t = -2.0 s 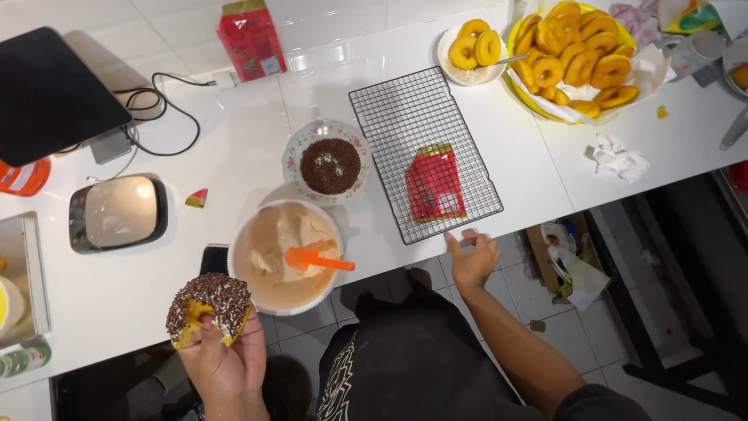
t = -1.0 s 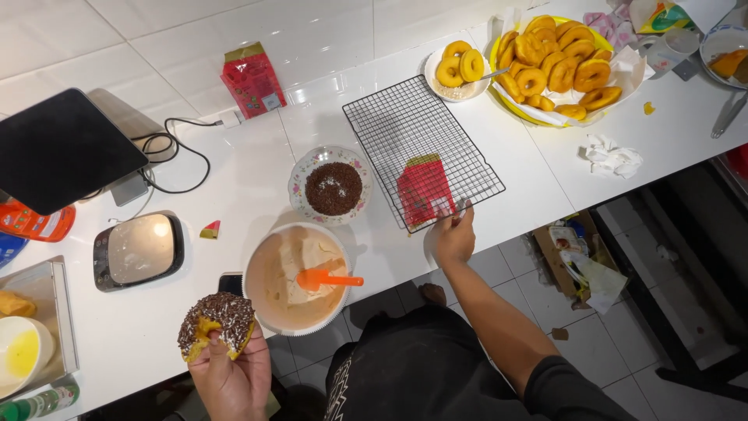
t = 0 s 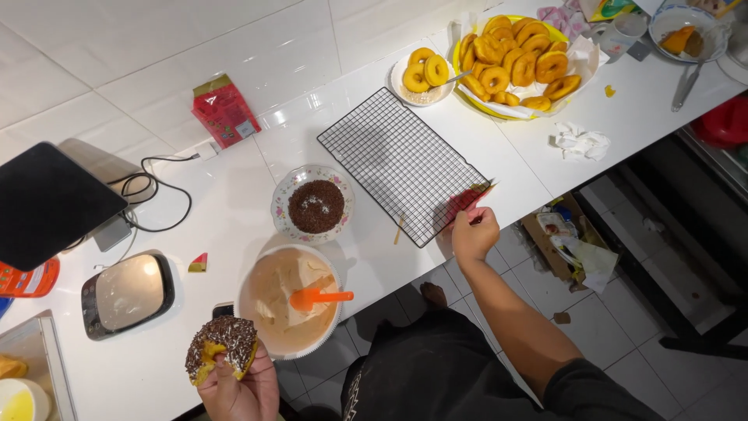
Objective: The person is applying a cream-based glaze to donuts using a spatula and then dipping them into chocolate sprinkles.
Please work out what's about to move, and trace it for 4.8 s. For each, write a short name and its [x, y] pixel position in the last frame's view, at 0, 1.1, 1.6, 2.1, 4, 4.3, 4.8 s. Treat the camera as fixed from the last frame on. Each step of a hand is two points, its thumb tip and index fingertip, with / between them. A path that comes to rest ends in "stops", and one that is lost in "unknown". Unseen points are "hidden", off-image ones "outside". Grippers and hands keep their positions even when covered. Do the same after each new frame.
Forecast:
bitten chocolate sprinkle donut: [222, 347] [512, 149] [550, 123] [551, 118] [466, 211] [530, 219] [641, 161]
flat red sprinkles packet: [466, 202] [608, 105] stops
left hand: [222, 357]/[216, 332] [526, 144]/[507, 132] [581, 110]/[555, 102] [580, 105]/[565, 101] [517, 185]/[505, 184] [572, 206]/[558, 197] [675, 148]/[663, 139]
right hand: [466, 218]/[467, 220] [572, 122]/[602, 93] [595, 107]/[620, 81] [595, 95]/[607, 86] unknown

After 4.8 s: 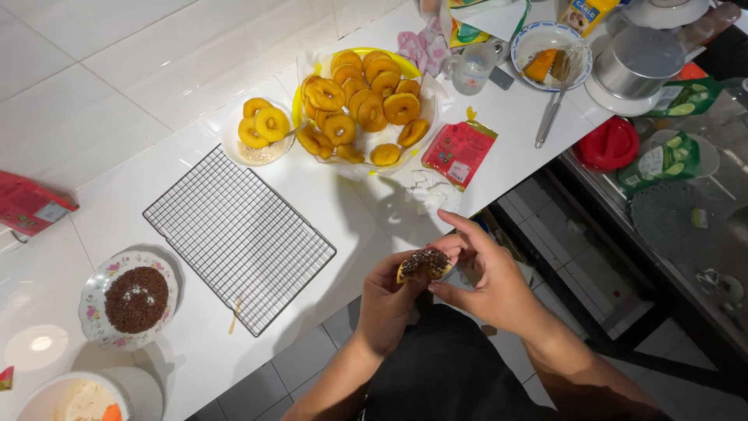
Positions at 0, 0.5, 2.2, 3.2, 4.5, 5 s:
bitten chocolate sprinkle donut: [423, 265] [484, 165] [463, 153] stops
black wire cooling rack: [238, 239] [238, 239] [238, 239] [232, 242] [219, 249] [219, 249]
left hand: [426, 273]/[424, 254] [479, 176]/[466, 166] [507, 201]/[513, 178] [246, 335]/[218, 322] unknown
right hand: [431, 287]/[440, 213] [482, 168]/[494, 129] [512, 248]/[438, 259] [276, 297]/[288, 258] [390, 106]/[378, 89] [364, 113]/[357, 109]

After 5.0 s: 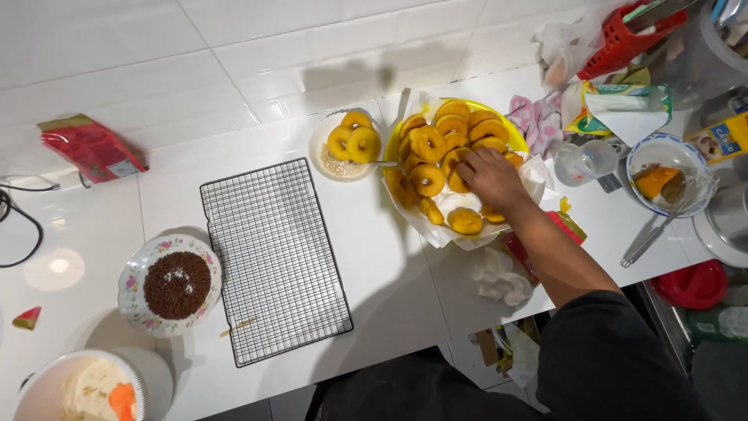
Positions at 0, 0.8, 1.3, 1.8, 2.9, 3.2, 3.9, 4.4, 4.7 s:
golden ring donut: [463, 174] [173, 419] outside outside outside outside outside outside outside
orange spatula: [123, 403] [123, 403] [123, 416] [135, 381] [143, 377] [136, 391] outside outside outside
right hand: [465, 174]/[461, 168] outside outside outside [90, 407]/[101, 400] [68, 420]/[78, 419] outside outside outside

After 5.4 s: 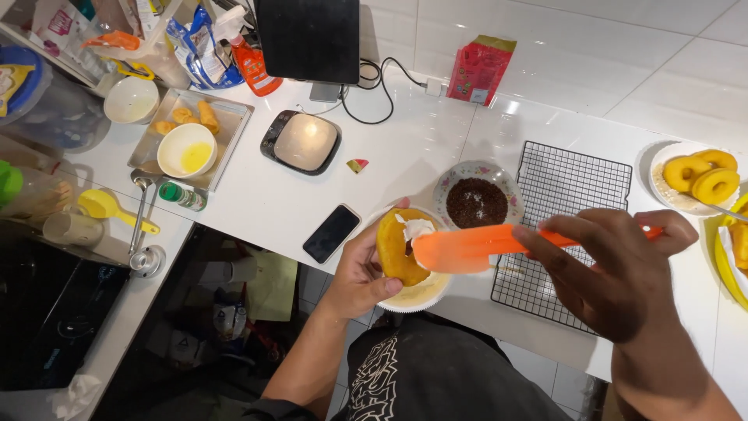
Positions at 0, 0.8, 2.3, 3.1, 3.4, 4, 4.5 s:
golden ring donut: [406, 246] [409, 256] [394, 234] [397, 227] [396, 234] [387, 228] [398, 251]
orange spatula: [500, 241] [496, 246] [500, 234] [494, 274] [520, 245] stops
left hand: [399, 283]/[407, 211] [386, 283]/[422, 228] [394, 278]/[381, 195] [409, 274]/[376, 201] [398, 281]/[377, 198] [364, 259]/[377, 189] [361, 263]/[408, 209]
right hand: [571, 236]/[523, 231] [543, 229]/[516, 232] [529, 240]/[518, 230] [521, 280]/[512, 269] [551, 260]/[546, 249] [547, 260]/[546, 249] [554, 252]/[551, 247]

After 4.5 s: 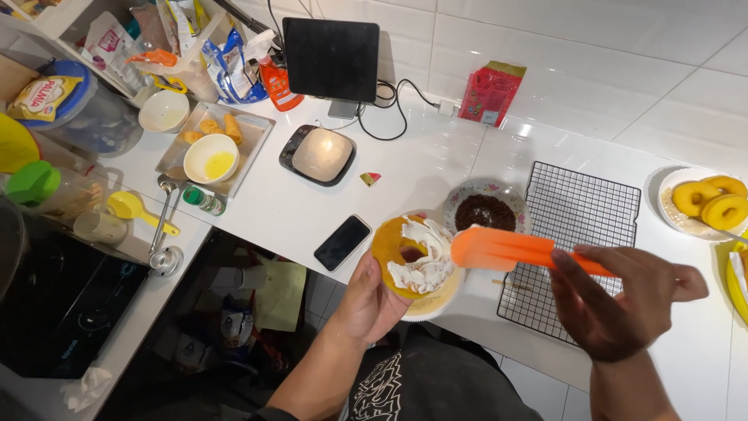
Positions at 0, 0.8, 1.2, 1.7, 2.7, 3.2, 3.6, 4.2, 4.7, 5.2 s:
golden ring donut: [411, 255] [452, 296] [440, 247] [340, 206] [307, 200] [332, 206] [339, 211] [329, 215] [316, 203] [320, 203]
orange spatula: [532, 251] [552, 224] [527, 226] [433, 232] [415, 257] [409, 266] [400, 261] [400, 270] [404, 272] [411, 257]
left hand: [376, 263]/[421, 217] [427, 272]/[469, 269] [449, 277]/[428, 219] [337, 240]/[332, 178] [308, 227]/[295, 179] [334, 237]/[323, 185] [336, 248]/[334, 185] [336, 244]/[309, 194] [322, 237]/[296, 180] [295, 220]/[328, 182]
right hand: [560, 262]/[558, 257] [581, 211]/[576, 218] [554, 236]/[553, 225] [466, 246]/[462, 234] [426, 272]/[429, 277] [432, 282]/[423, 269] [424, 283]/[420, 271] [427, 293]/[427, 281] [432, 293]/[431, 286] [425, 271]/[425, 275]

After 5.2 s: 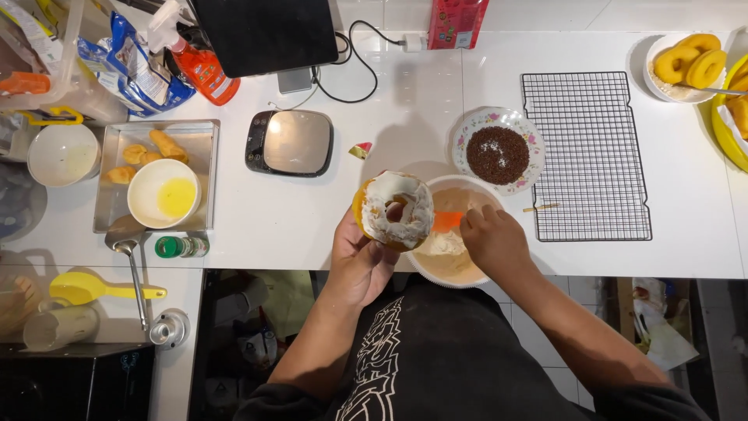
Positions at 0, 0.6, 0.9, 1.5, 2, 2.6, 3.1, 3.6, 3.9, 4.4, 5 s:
golden ring donut: [394, 210] [413, 223] [433, 247] [426, 243] [417, 219] [408, 217] [403, 221] [463, 239] [504, 261] [545, 141] [504, 154]
orange spatula: [453, 220] [544, 269] [517, 242] [507, 259] [519, 253] [547, 228] [548, 214] [516, 212] stops
left hand: [382, 244]/[384, 181] [416, 261]/[394, 190] [425, 290]/[429, 205] [422, 288]/[422, 200] [415, 258]/[400, 185] [394, 247]/[391, 185] [378, 251]/[389, 185] [473, 287]/[438, 205] [521, 292]/[483, 227] [452, 235]/[431, 197] [438, 241]/[415, 213]
right hand: [472, 229]/[473, 232] [578, 272]/[580, 257] [564, 255]/[562, 243] [562, 277]/[555, 261] [570, 270]/[571, 265] [590, 240]/[591, 243] [590, 231]/[585, 228] [522, 229]/[486, 222] [538, 260]/[511, 250] [555, 152]/[547, 148] [506, 166]/[507, 161]

